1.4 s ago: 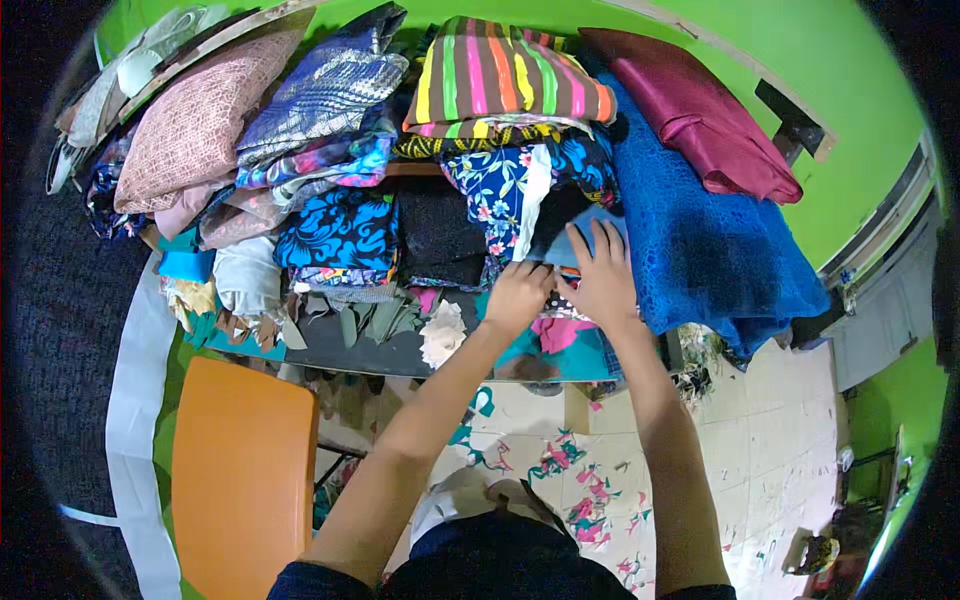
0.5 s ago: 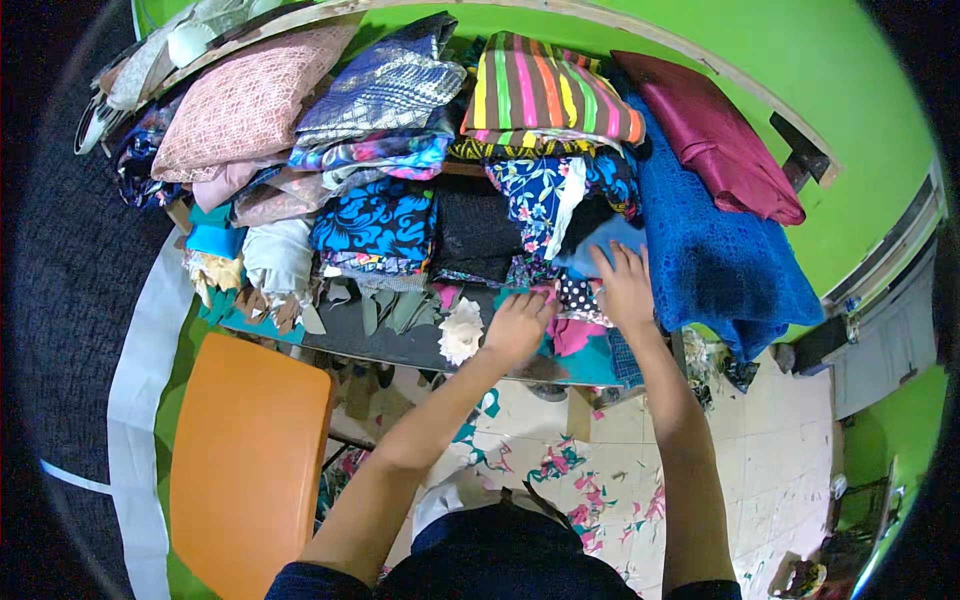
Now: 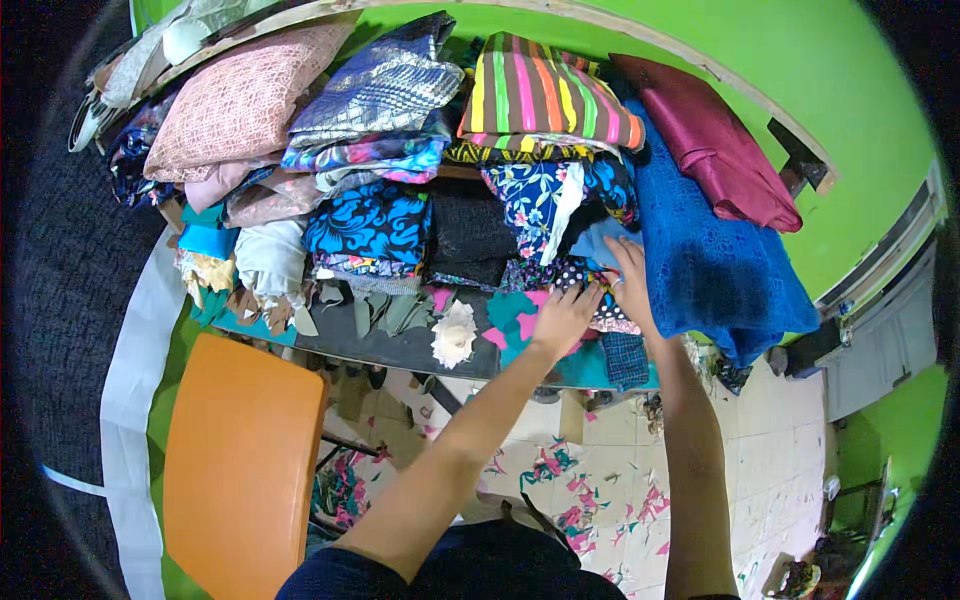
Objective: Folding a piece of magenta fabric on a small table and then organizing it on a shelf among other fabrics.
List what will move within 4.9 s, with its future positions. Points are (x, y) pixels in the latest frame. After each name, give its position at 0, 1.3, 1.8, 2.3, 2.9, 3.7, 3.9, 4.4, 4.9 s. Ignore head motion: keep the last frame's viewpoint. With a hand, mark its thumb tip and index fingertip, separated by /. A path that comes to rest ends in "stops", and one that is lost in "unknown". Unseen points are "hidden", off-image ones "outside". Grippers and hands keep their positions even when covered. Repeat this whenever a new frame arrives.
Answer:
dark multicolored floral fabric: (365, 267) (365, 267) (365, 267) (365, 267) (365, 267) (365, 267) (365, 267) (364, 246) (371, 238)
left hand: (585, 313)/(599, 289) (517, 337)/(521, 321) (474, 293)/(475, 261) (449, 266)/(445, 219) (441, 256)/(449, 232) (376, 270)/(366, 230) (365, 259)/(356, 221) (366, 264)/(385, 243) (363, 232)/(382, 200)
right hand: (615, 276)/(613, 240) (593, 308)/(563, 290) (532, 314)/(515, 296) (524, 243)/(492, 215) (508, 257)/(498, 215) (409, 250)/(391, 220) (413, 221)/(412, 200) (413, 217)/(414, 195) (397, 294)/(389, 279)

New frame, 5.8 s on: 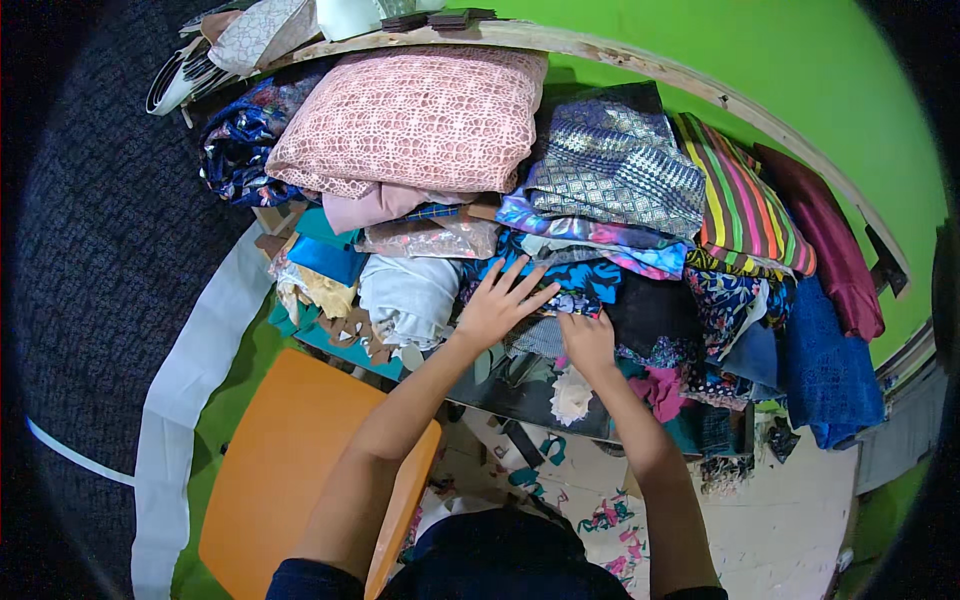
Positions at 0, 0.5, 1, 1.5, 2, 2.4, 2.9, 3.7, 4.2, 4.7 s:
dark multicolored floral fabric: (564, 304) (563, 311) (562, 301) (545, 326) stops
left hand: (527, 306)/(557, 285) (526, 309)/(556, 289) (526, 300)/(556, 279) (514, 329)/(545, 305) (492, 338)/(507, 302) (429, 314)/(429, 279) (429, 363)/(436, 308) (413, 330)/(428, 295) (421, 324)/(424, 286) (403, 307)/(421, 272)
right hand: (565, 325)/(563, 317) (547, 358)/(527, 338) (549, 324)/(548, 313) (552, 357)/(545, 339) (522, 368)/(520, 358) (480, 277)/(475, 250) (471, 273)/(467, 255) (443, 327)/(454, 319) (436, 302)/(432, 303) (450, 348)/(450, 338)

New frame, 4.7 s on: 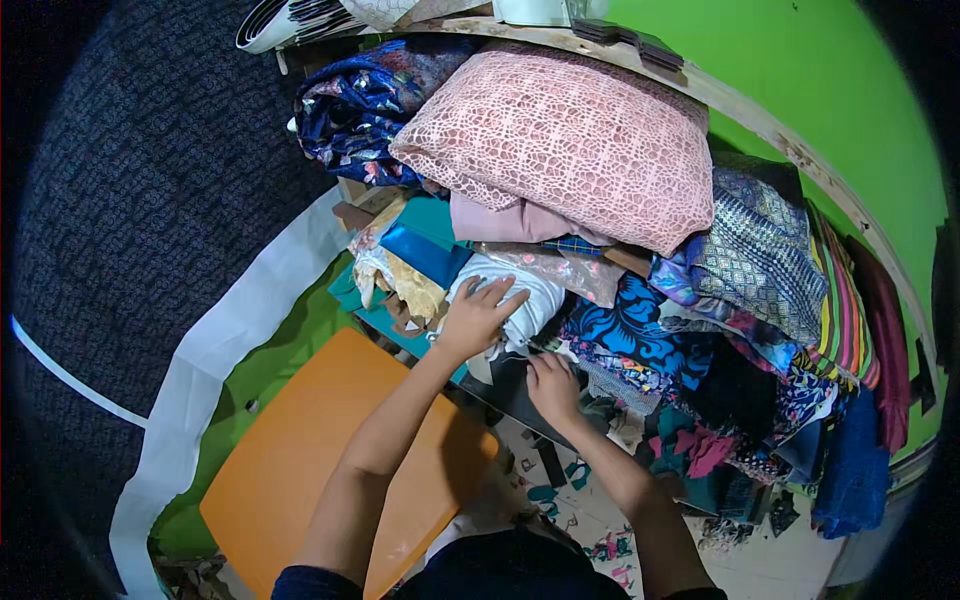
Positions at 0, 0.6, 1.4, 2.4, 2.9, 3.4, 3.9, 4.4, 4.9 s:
white folded fabric: (507, 303) (506, 304) (458, 293) stops
teal folded fabric: (430, 220) (430, 220) (438, 221) (448, 218) (446, 212) (441, 215) (453, 218) (447, 226) (459, 210)
blue satin fabric: (423, 253) (423, 253) (429, 260) (413, 239) (417, 233) (417, 236) (418, 237) (404, 232) (418, 212)
cream floral fabric: (398, 277) (398, 277) (398, 277) (392, 265) (397, 265) (394, 266) (401, 267) (385, 264) (396, 250)
left hand: (497, 321)/(527, 291) (498, 333)/(527, 298) (423, 269)/(411, 238) (406, 275)/(393, 238) (414, 268)/(404, 238) (420, 256)/(415, 245) (392, 279)/(372, 260) (390, 264)/(390, 261) (393, 270)/(388, 260)
right hand: (532, 370)/(533, 360) (536, 364)/(539, 355) (464, 249)/(460, 215) (439, 269)/(443, 221) (449, 243)/(450, 208) (441, 256)/(441, 217) (438, 269)/(447, 227) (430, 268)/(420, 238) (455, 241)/(441, 205)

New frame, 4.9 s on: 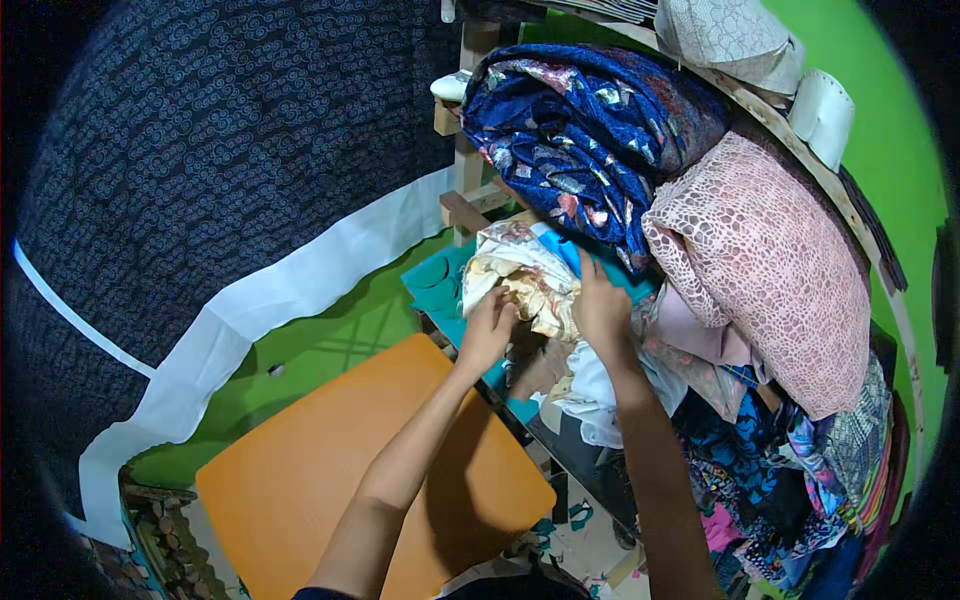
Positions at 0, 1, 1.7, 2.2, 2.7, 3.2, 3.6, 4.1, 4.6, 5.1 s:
teal folded fabric: (615, 270) (612, 271) (612, 269) (608, 276) (626, 272) (623, 272) (615, 271) (601, 276) (593, 277) (599, 292)
blue satin fabric: (559, 249) (554, 272) (560, 275) (548, 274) (558, 258) (554, 259) (552, 271) (554, 292) (542, 296) (535, 291)
cream floral fabric: (519, 280) (515, 294) (515, 299) (515, 299) (517, 295) (508, 289) (506, 293) (493, 301) stops
left hand: (512, 304)/(504, 287) (529, 285)/(519, 255) (549, 305)/(553, 286) (536, 296)/(540, 283) (532, 366)/(557, 329) (558, 311)/(569, 301) (556, 312)/(562, 302) (528, 334)/(557, 298) (531, 339)/(554, 305) (562, 366)/(582, 331)
right hand: (588, 293)/(585, 248) (581, 290)/(593, 266) (583, 292)/(595, 263) (575, 315)/(582, 273) (596, 294)/(598, 256) (593, 296)/(595, 255) (577, 312)/(588, 261) (582, 321)/(601, 284) (592, 317)/(594, 301) (588, 382)/(622, 347)

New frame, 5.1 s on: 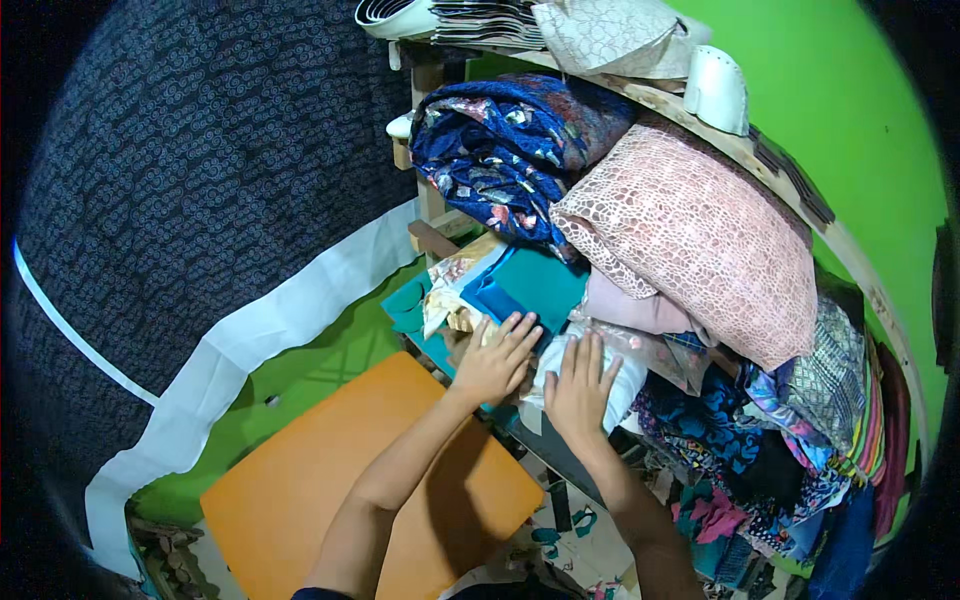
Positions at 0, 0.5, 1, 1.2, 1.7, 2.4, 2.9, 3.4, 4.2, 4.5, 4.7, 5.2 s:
left hand: (524, 363)/(536, 328) (542, 357)/(545, 320) (601, 393)/(610, 355) (619, 398)/(628, 357) (623, 381)/(623, 338) (610, 385)/(611, 345) unknown
right hand: (549, 374)/(576, 338) (578, 365)/(616, 333) (647, 385)/(662, 358) (664, 378)/(690, 352) (644, 338)/(660, 335) (641, 357)/(642, 334) (634, 349)/(647, 335) (641, 355)/(643, 336) (620, 379)/(625, 349) (621, 392)/(621, 369) (623, 400)/(620, 380) (604, 401)/(619, 366)

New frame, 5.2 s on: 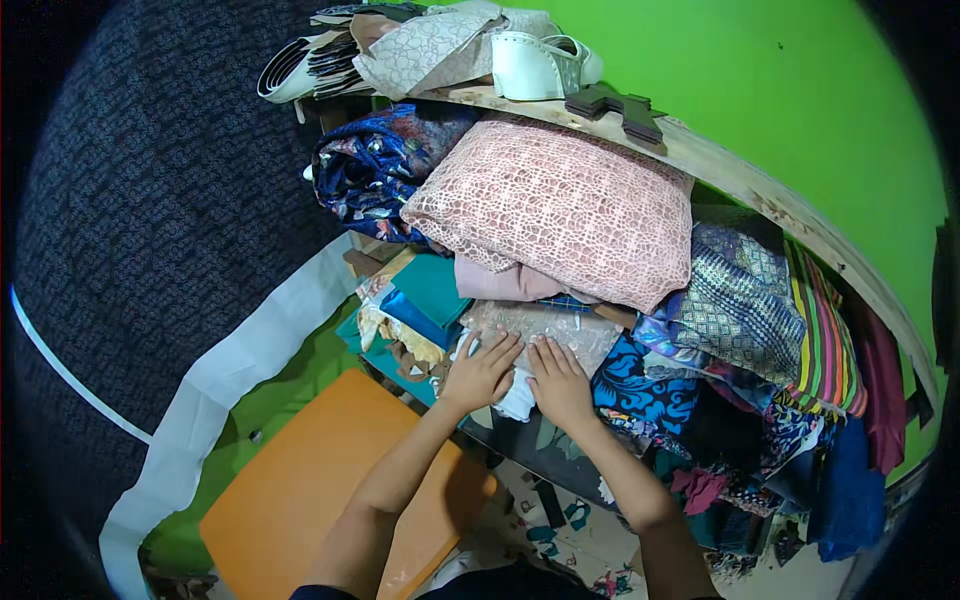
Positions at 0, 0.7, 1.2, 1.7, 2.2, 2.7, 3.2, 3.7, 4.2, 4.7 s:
blue and black patterned fabric: (645, 393) (645, 393) (645, 393) (645, 393) (645, 393) (645, 393) (642, 385) (659, 380) stops
dark multicolored floral fabric: (630, 426) (630, 426) (630, 426) (630, 426) (630, 426) (630, 426) (630, 426) (630, 426) (696, 450) (713, 454)
left hand: (510, 374)/(522, 342) (499, 406)/(514, 352) (502, 360)/(519, 332) (500, 383)/(523, 341) (494, 387)/(515, 359) (510, 413)/(532, 383) (611, 422)/(627, 394) (629, 387)/(644, 362) (632, 394)/(639, 365) (619, 391)/(634, 363)
right hand: (530, 382)/(535, 346) (515, 412)/(523, 361) (533, 372)/(527, 343) (521, 396)/(537, 348) (524, 398)/(519, 371) (535, 419)/(531, 404) (647, 419)/(662, 386) (665, 400)/(676, 375) (655, 416)/(658, 399) (659, 417)/(664, 403)

